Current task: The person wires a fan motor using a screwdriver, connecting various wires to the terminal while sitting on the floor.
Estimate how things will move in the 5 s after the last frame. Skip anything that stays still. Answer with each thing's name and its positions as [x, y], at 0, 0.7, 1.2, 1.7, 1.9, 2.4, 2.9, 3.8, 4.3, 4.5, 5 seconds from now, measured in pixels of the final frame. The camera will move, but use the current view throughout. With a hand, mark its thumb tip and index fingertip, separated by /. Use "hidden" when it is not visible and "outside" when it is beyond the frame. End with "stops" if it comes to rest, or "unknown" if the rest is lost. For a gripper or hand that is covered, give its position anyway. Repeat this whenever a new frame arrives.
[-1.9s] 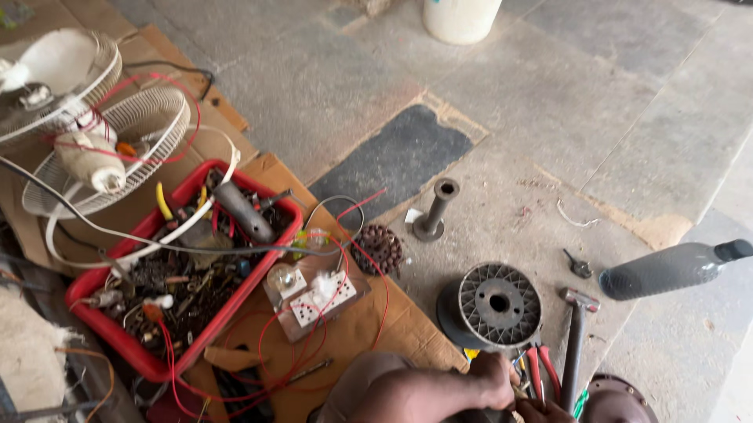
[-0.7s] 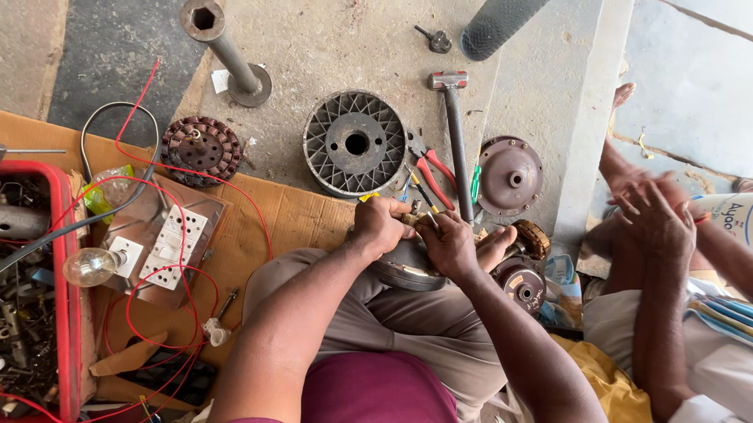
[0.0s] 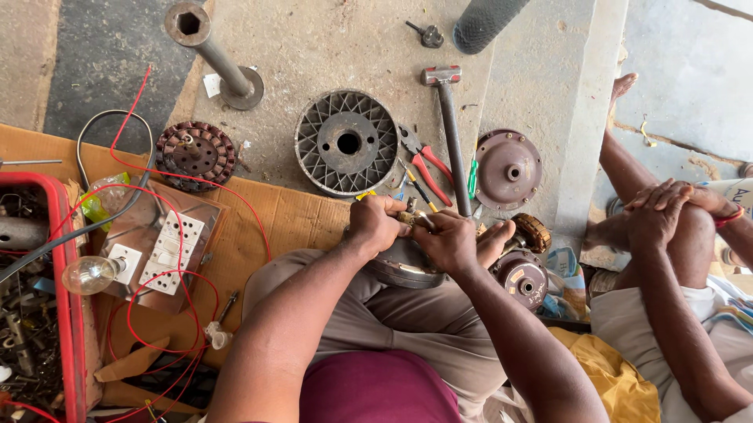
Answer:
small yellow screwdriver: [431, 222] [442, 215] [445, 216] [457, 217] [463, 218] [448, 224] [474, 224] [474, 261] [545, 255] [537, 252] [520, 244]
old brownish terminal connector: [411, 219] [412, 222] [410, 223] [416, 224] [417, 225] [416, 225] [417, 226] [441, 228] [516, 236] [501, 228] hidden
left hand: [409, 234]/[403, 207] [412, 233]/[402, 210] [411, 236]/[401, 213] [410, 235]/[402, 214] [410, 235]/[402, 215] [408, 235]/[400, 214] [402, 234]/[395, 214] [429, 237]/[427, 209] [240, 295]/[229, 271] [163, 355]/[145, 346] [172, 365]/[170, 363]
right hand: [421, 225]/[423, 219] [416, 227]/[429, 232] [422, 221]/[428, 235] [432, 230]/[434, 229] [438, 228]/[439, 233] [423, 239]/[436, 222] [442, 234]/[450, 221] [469, 225]/[451, 227] [527, 237]/[523, 243] [526, 229]/[523, 234] [530, 205]/[527, 211]

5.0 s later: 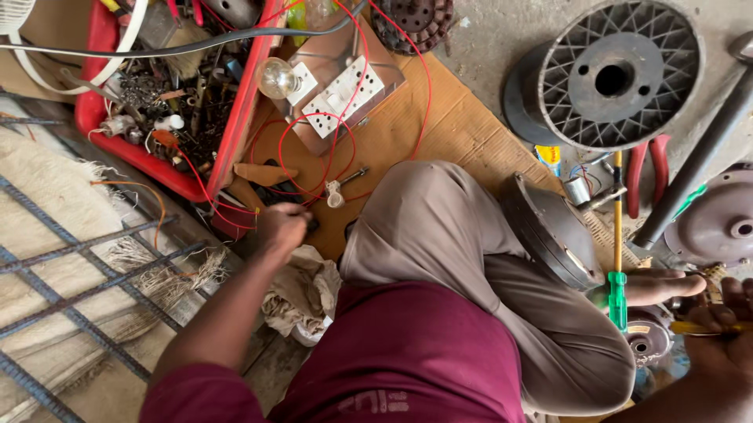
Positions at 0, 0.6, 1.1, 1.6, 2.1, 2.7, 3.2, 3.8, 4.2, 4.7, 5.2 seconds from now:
small yellow screwdriver: [704, 328] [638, 321] [558, 313] hidden hidden [554, 365] hidden hidden hidden hidden hidden
white plastic terminal connector with ring: [334, 194] [374, 177] [510, 264] [521, 300] [544, 287] [521, 293] [485, 350] [484, 295] [457, 289] [476, 275] [519, 275]
clear plastic wrapper: [334, 194] [377, 177] [518, 269] [536, 305] [572, 303] [550, 309] [518, 355] [573, 295] [627, 318] [749, 360] outside
left hand: [309, 214]/[307, 211] [367, 190]/[365, 188] [491, 275]/[498, 256] [519, 306]/[526, 292] [542, 299]/[543, 286] [540, 258]/[537, 267] [538, 298]/[491, 289] [495, 291]/[506, 273] [467, 282]/[474, 280] [484, 265]/[498, 253] [530, 260]/[539, 258]
right hand: outside/[751, 301] [556, 335]/[550, 311] [526, 302]/[530, 289] [512, 319]/[508, 318] [568, 354]/[582, 311] [546, 336]/[542, 322] [499, 317]/[495, 328] [567, 284]/[555, 300] [633, 294]/[613, 288] [711, 341]/[684, 334] [668, 323]/[664, 318]

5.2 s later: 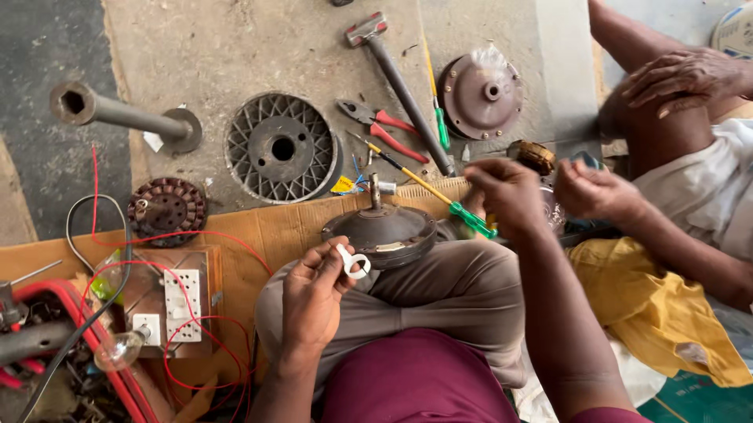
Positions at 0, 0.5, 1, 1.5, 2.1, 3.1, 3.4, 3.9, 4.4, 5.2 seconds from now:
small yellow screwdriver: hidden [446, 236] [425, 249] [415, 245] [423, 242] [386, 186] [385, 187] [394, 183] hidden hidden
white plastic terminal connector with ring: [353, 262] [346, 230] [363, 232] [368, 229] [382, 233] [367, 195] [368, 189] [372, 188] [373, 180] [375, 168]
left hand: [338, 252]/[347, 240] [332, 238]/[336, 223] [338, 229]/[344, 233] [347, 229]/[352, 235] [360, 221]/[360, 236] [358, 194]/[360, 195] [364, 194]/[356, 188] [364, 190]/[358, 193] [363, 181]/[364, 181] [373, 173]/[369, 176]
right hand: [471, 172]/[469, 170] [428, 215]/[417, 204] [396, 246]/[387, 237] [379, 248]/[377, 236] [389, 247]/[384, 217] [372, 207]/[372, 195] [373, 202]/[370, 192] [374, 197]/[386, 192] [377, 182]/[387, 181] [384, 177]/[389, 179]

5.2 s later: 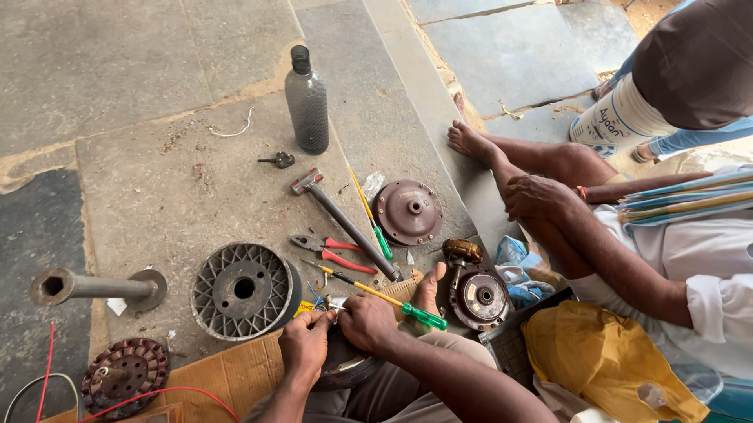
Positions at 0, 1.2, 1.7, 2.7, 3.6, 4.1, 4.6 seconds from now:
white plastic terminal connector with ring: [333, 307] [330, 308] [331, 309] [330, 320] [335, 320] stops
left hand: [332, 312]/[329, 315] [329, 311]/[327, 313] [330, 313]/[328, 314] [339, 330]/[319, 319] [335, 332]/[323, 328] stops
right hand: [342, 313]/[348, 314] [339, 310]/[348, 310] [337, 310]/[347, 312] [366, 337]/[368, 324] [361, 323]/[368, 320] [357, 322]/[368, 330] [366, 340]/[361, 324]

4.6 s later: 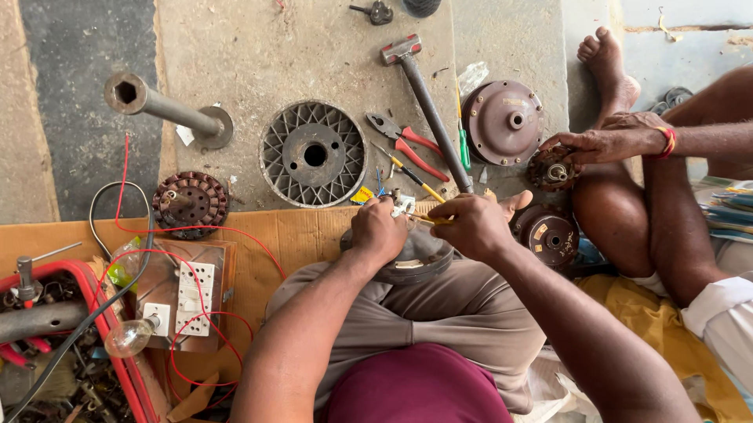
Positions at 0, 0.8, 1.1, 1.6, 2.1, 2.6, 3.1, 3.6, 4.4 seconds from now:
right hand: [433, 234]/[432, 217] [440, 224]/[435, 214] [436, 216]/[437, 213] [428, 223]/[431, 213] [442, 230]/[437, 216] [438, 232]/[434, 216] [433, 228]/[437, 208] [436, 219]/[442, 231] [428, 217]/[432, 231]

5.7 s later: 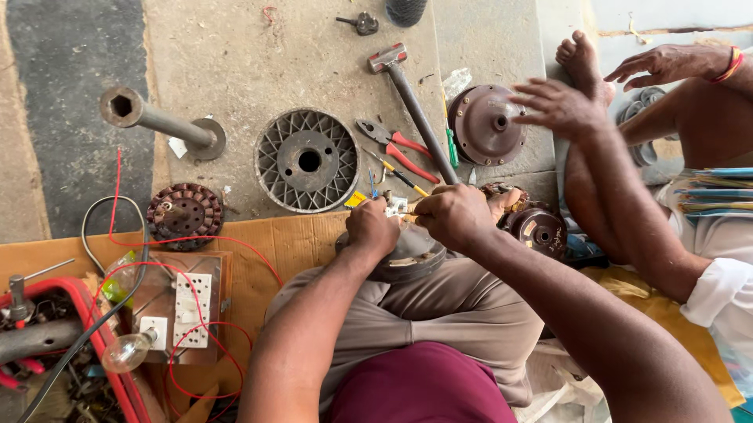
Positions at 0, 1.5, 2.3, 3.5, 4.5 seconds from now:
small yellow screwdriver: [413, 217] [432, 221] [415, 213] hidden [435, 146]
small silver capacitor with wires: hidden [399, 188] [399, 188] hidden [426, 158]
left hand: [397, 218]/[385, 211] [402, 212]/[387, 204] [399, 213]/[384, 198] [391, 209]/[397, 194] [385, 208]/[383, 188]
right hand: [420, 220]/[419, 212] [424, 213]/[432, 208] [424, 212]/[424, 204] [401, 196]/[390, 192] [424, 162]/[434, 147]

